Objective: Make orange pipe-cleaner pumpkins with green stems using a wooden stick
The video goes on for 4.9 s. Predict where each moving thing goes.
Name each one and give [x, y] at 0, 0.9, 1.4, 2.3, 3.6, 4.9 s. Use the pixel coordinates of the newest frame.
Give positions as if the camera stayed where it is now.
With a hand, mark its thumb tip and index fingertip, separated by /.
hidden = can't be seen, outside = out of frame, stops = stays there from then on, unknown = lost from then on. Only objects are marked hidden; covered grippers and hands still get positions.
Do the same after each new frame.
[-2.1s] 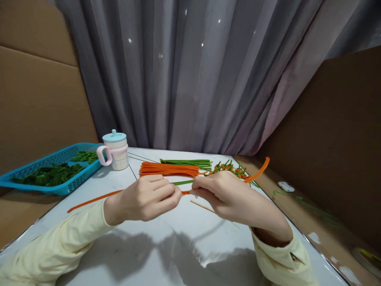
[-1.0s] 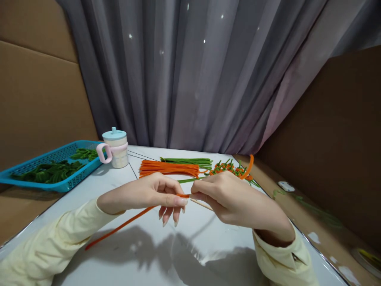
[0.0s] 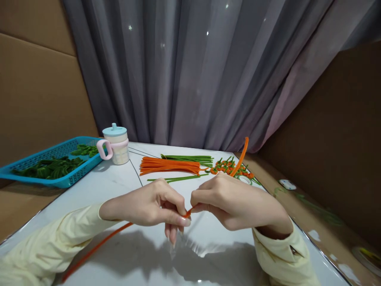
long orange pipe cleaner: [188, 213] [193, 193] [190, 197] [188, 195] [185, 195] [191, 194]
left hand: [193, 224]/[181, 235] [177, 194]/[190, 198] [171, 195]/[186, 201] [180, 197]/[184, 202] [163, 198]/[188, 187] [164, 192]/[188, 190]
right hand: [203, 206]/[201, 215] [196, 196]/[202, 203] [197, 201]/[196, 209] [194, 197]/[196, 202] unknown

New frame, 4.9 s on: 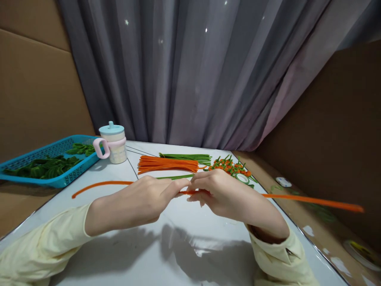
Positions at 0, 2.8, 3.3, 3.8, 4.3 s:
long orange pipe cleaner: [189, 192] [185, 203] [183, 205] [180, 211] [179, 214]
left hand: [162, 190]/[187, 187] [179, 204]/[169, 214] [176, 205]/[171, 216] [178, 217]/[172, 231] [176, 216]/[162, 235]
right hand: [193, 193]/[190, 201] [196, 204]/[200, 217] [195, 206]/[198, 219] [201, 211]/[201, 224] [197, 213]/[201, 226]

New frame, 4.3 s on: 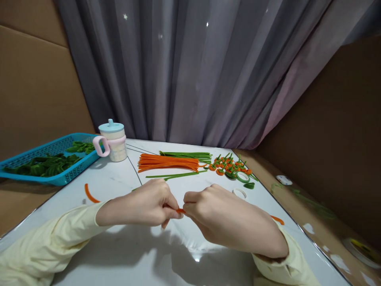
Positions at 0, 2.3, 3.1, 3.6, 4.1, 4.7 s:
long orange pipe cleaner: [181, 211] hidden [256, 210] [283, 196] [277, 201] [256, 185]

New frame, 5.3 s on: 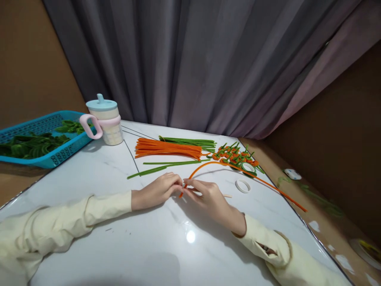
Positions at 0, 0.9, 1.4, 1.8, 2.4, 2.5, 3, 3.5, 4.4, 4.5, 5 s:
long orange pipe cleaner: [241, 169] [231, 170] [230, 169] [231, 170] [230, 167] [230, 167] [230, 169] [231, 169] [232, 170] stops
wooden stick: [204, 192] [199, 200] [200, 201] [199, 202] [200, 200] [200, 200] [201, 200] [202, 203] [202, 203] [202, 203] [200, 198]
left hand: [182, 185]/[180, 191] [185, 192]/[179, 196] [183, 187]/[177, 194] [182, 185]/[177, 192] [178, 191]/[174, 200] [178, 192]/[173, 200] [177, 192]/[173, 202] [178, 192]/[174, 202] [179, 194]/[174, 204] [180, 193]/[174, 204] [181, 186]/[171, 197]
right hand: [184, 190]/[182, 188] [182, 198]/[179, 179] [176, 200]/[178, 197] [179, 197]/[180, 203] [180, 196]/[179, 200] [180, 197]/[180, 201] [182, 201]/[180, 199] [185, 203]/[180, 193] [185, 204]/[181, 195] [186, 204]/[181, 195] [187, 196]/[183, 191]

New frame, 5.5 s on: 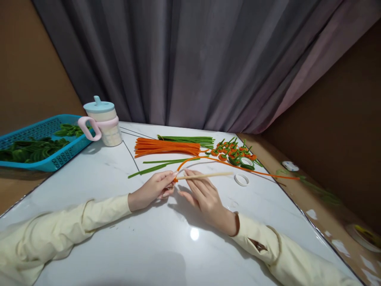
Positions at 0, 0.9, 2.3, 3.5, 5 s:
long orange pipe cleaner: [232, 165] [237, 168] [234, 173] [247, 196] [234, 185]
wooden stick: [204, 176] [222, 226] [222, 214] [205, 185] [190, 195]
white tape ring: [241, 180] [241, 180] [241, 180] [258, 200] [267, 203]
left hand: [179, 174]/[174, 185] [187, 193]/[175, 207] [183, 196]/[177, 208] [178, 191]/[173, 200] [178, 193]/[176, 204]
right hand: [182, 193]/[182, 178] [180, 205]/[184, 198] [185, 204]/[187, 215] [177, 201]/[183, 219] [197, 194]/[188, 198]

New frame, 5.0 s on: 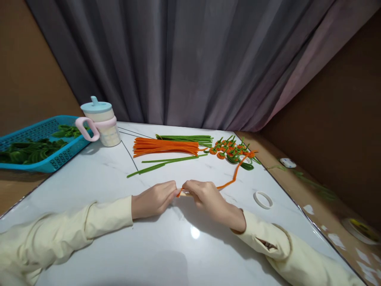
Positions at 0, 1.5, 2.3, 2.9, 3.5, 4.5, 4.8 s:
long orange pipe cleaner: [231, 182] [233, 183] [230, 185] [228, 185] [222, 178] [231, 183] [235, 186]
wooden stick: [188, 193] [200, 195] [188, 197] [206, 225] [206, 225] [210, 228] [182, 204]
left hand: [176, 191]/[174, 202] [182, 180]/[171, 194] [181, 189]/[171, 203] [177, 206]/[178, 215] [174, 200]/[181, 209] [175, 208]/[182, 213] [179, 202]/[181, 208]
right hand: [195, 192]/[186, 196] [188, 193]/[184, 191] [187, 193]/[184, 198] [186, 207]/[186, 215] [190, 198]/[183, 206] [197, 208]/[187, 218] [198, 206]/[194, 210]

